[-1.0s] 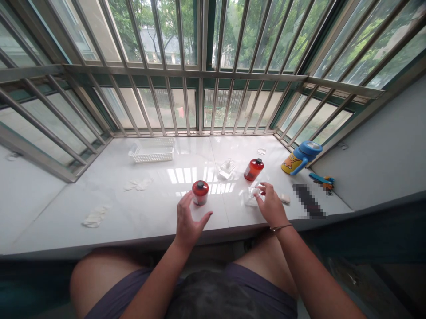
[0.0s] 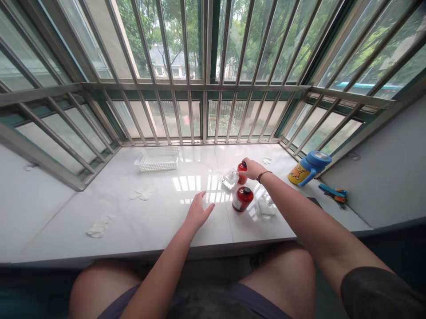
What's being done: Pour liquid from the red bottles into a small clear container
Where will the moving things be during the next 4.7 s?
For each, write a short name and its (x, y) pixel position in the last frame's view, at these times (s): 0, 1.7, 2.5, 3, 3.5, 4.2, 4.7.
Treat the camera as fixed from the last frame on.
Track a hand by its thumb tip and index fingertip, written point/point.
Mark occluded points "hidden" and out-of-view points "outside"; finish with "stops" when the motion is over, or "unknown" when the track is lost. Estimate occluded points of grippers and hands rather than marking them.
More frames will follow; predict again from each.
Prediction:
red bottle with white label: (242, 199) (242, 199) (208, 207) (208, 214) stops
clear square container: (266, 205) (263, 193) (259, 185) stops
clear square container: (230, 180) (163, 205) (185, 209) stops
small black bottle cap: (246, 191) (246, 191) (211, 199) (210, 206) stops
left hand: (212, 204)/(207, 192) (172, 208)/(164, 197) (192, 213)/(188, 201) stops
right hand: (240, 172)/(243, 163) (265, 201)/(260, 186) (206, 200)/(212, 198) (208, 208)/(206, 206) (205, 215)/(208, 202) (206, 211)/(211, 204) (208, 210)/(211, 205)

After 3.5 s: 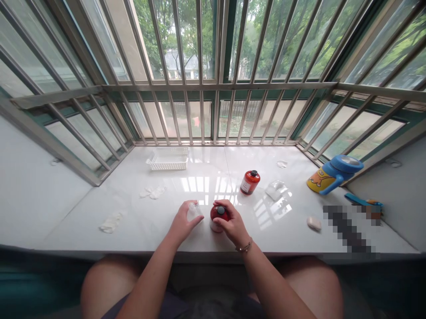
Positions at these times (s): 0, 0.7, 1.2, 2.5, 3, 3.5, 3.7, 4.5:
small black bottle cap: (220, 210) (221, 210) (221, 210) (265, 220) stops
left hand: (201, 216)/(197, 203) (201, 215)/(197, 204) (201, 216)/(197, 204) (194, 210)/(197, 203) (200, 213)/(192, 204) stops
right hand: (214, 218)/(218, 205) (216, 214)/(221, 208) (217, 213)/(221, 208) (260, 216)/(267, 231) (235, 212)/(238, 202) (210, 218)/(216, 205) stops

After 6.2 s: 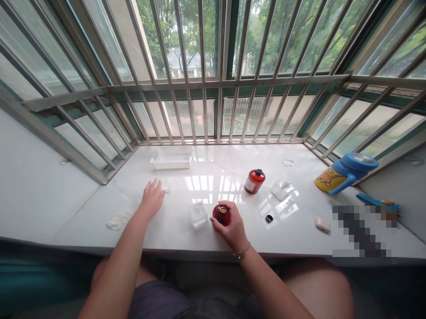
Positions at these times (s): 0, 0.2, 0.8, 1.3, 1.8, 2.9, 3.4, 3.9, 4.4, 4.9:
red bottle with white label: (222, 216) (221, 216) (223, 217) (223, 217) (223, 217) (218, 233) (218, 235) (218, 236) (215, 235) (213, 235)
clear square container: (198, 214) (198, 214) (195, 216) (206, 240) (237, 254) (251, 229) (247, 232) (246, 233) (244, 231) (241, 230)
left hand: (165, 191)/(164, 183) (185, 208)/(179, 191) (201, 220)/(189, 201) (209, 266)/(193, 207) (222, 290)/(217, 212) (227, 251)/(222, 221) (226, 255)/(224, 223) (225, 257)/(225, 225) (221, 258)/(223, 224) (220, 256)/(222, 224)
right hand: (214, 217)/(220, 206) (213, 218)/(221, 204) (214, 224)/(232, 199) (234, 254)/(224, 225) (256, 285)/(229, 228) (251, 241)/(254, 215) (242, 243)/(248, 217) (239, 248)/(245, 218) (236, 247)/(242, 215) (235, 246)/(240, 214)

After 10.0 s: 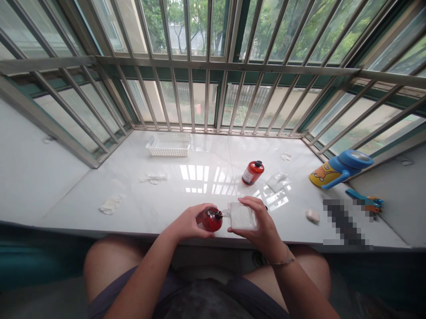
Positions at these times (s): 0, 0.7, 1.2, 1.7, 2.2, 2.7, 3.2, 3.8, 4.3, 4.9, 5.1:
right hand: (231, 228)/(241, 201) (232, 228)/(240, 202) (232, 227)/(240, 201) (232, 227)/(237, 201) (233, 225)/(236, 202) (234, 223)/(236, 202) (234, 222)/(234, 203) (236, 222)/(234, 202) (236, 221)/(232, 202) stops

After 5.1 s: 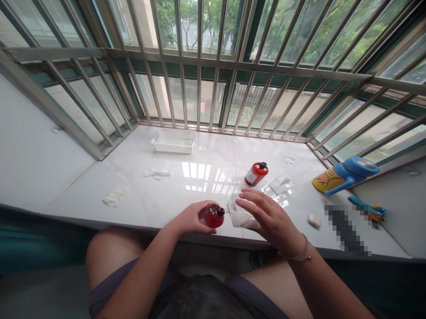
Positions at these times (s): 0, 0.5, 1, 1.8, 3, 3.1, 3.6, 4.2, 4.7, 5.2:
clear square container: (243, 212) (242, 211) (241, 211) (237, 211) (235, 204) stops
right hand: (241, 219)/(235, 201) (242, 217)/(235, 202) (243, 213)/(233, 202) (233, 221)/(230, 200) (233, 220)/(225, 193) (233, 220)/(225, 193) (233, 219)/(223, 194) stops

